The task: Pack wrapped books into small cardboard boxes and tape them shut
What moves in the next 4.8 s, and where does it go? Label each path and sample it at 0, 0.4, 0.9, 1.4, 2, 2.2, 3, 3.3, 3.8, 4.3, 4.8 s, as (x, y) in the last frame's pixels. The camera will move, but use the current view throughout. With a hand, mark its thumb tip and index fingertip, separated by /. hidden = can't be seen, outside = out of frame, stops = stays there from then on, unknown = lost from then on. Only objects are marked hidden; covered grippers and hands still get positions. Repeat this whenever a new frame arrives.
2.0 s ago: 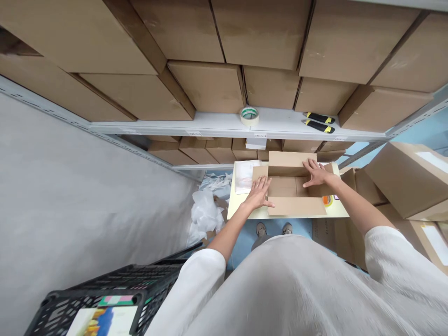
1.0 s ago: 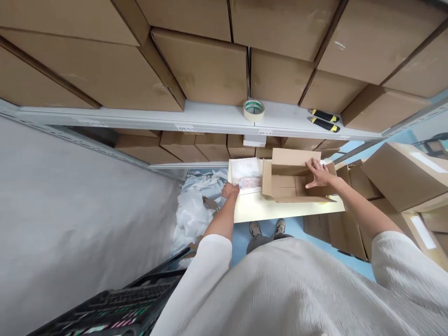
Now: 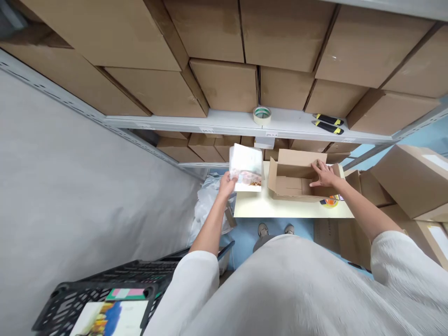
small cardboard box: (302, 178) (300, 181) (299, 183) (300, 181) (299, 182) (300, 182) (301, 186) (299, 188) (291, 186) (285, 183) (284, 183)
book wrapped in white foam: (246, 168) (286, 143) (316, 172) (310, 187) (313, 189) (313, 189) (313, 189) hidden hidden hidden hidden
left hand: (236, 175)/(234, 172) (258, 156)/(256, 151) (289, 164)/(292, 162) (290, 173)/(291, 168) (264, 174)/(263, 171) (270, 180)/(272, 175) (280, 188)/(273, 173) (279, 182)/(272, 170) (270, 183)/(269, 174) (265, 183)/(265, 176) (266, 183)/(267, 178)
right hand: (308, 184)/(312, 163) (311, 181)/(312, 163) (331, 175)/(327, 167) (330, 174)/(324, 164) (330, 177)/(332, 163) (325, 178)/(328, 164) (325, 179)/(322, 173) (326, 179)/(324, 179) (312, 181)/(311, 175) (305, 177)/(304, 172) (321, 183)/(319, 179)

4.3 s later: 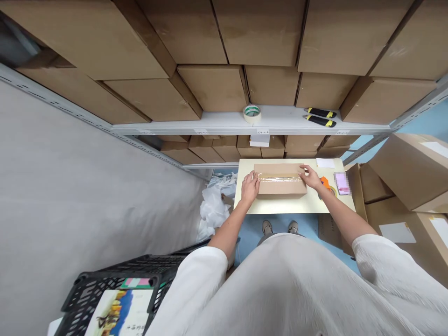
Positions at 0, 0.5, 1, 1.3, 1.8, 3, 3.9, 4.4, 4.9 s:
orange and blue tape dispenser: (327, 187) (327, 187) (328, 186) (329, 186) (332, 171) (274, 175) (281, 174) (275, 176) (276, 174)
left hand: (259, 180)/(260, 174) (260, 181)/(262, 176) (260, 180)/(261, 176) (260, 180)/(261, 175) (259, 180)/(261, 175) (259, 180)/(262, 176) (273, 169)/(274, 177) (265, 174)/(262, 179) (240, 172)/(239, 178)
right hand: (299, 173)/(299, 168) (316, 178)/(315, 174) (318, 193)/(321, 192) (316, 193)/(320, 190) (329, 179)/(328, 180) (283, 181)/(287, 172) (293, 182)/(292, 172) stops

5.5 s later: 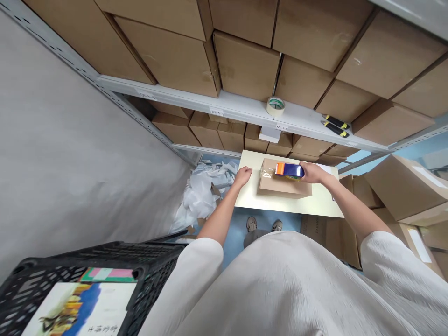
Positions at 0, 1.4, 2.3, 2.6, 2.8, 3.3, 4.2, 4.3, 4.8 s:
orange and blue tape dispenser: (290, 171) (290, 169) (310, 176) (328, 181) (336, 183) (329, 182) (317, 181) stops
left hand: (251, 169)/(251, 174) (258, 170)/(260, 166) (273, 183)/(270, 163) (271, 183)/(268, 163) stops
right hand: (299, 179)/(299, 171) (298, 179)/(299, 170) (320, 184)/(318, 177) (337, 188)/(336, 182) (343, 191)/(343, 185) (338, 189)/(335, 183) (326, 186)/(321, 179) stops

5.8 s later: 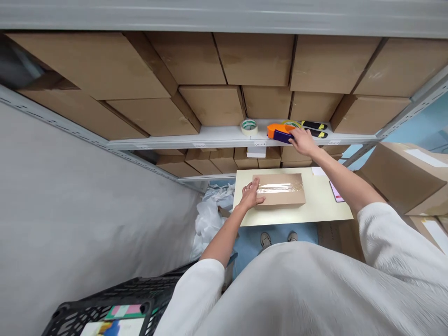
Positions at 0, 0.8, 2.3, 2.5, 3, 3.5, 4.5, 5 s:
left hand: (263, 199)/(259, 178) (264, 199)/(261, 179) (268, 198)/(265, 184) (280, 196)/(281, 184) (318, 182)/(320, 174) (317, 178)/(316, 172) (316, 170)/(315, 168) (314, 168)/(313, 167)
right hand: (289, 139)/(288, 134) (281, 165)/(279, 152) (292, 192)/(291, 183) (308, 186)/(304, 182) (322, 178)/(320, 177) (313, 175)/(312, 173) (317, 168)/(317, 171) (328, 166)/(328, 165)

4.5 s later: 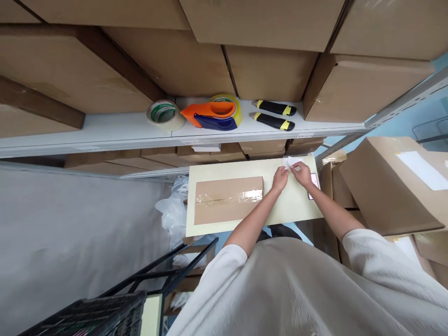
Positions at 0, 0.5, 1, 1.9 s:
left hand: (289, 169)/(287, 167) (287, 166)/(286, 164) (293, 166)/(293, 159) (295, 168)/(295, 164)
right hand: (291, 166)/(291, 169) (303, 164)/(305, 161) (304, 163)/(305, 166) (295, 169)/(296, 164)

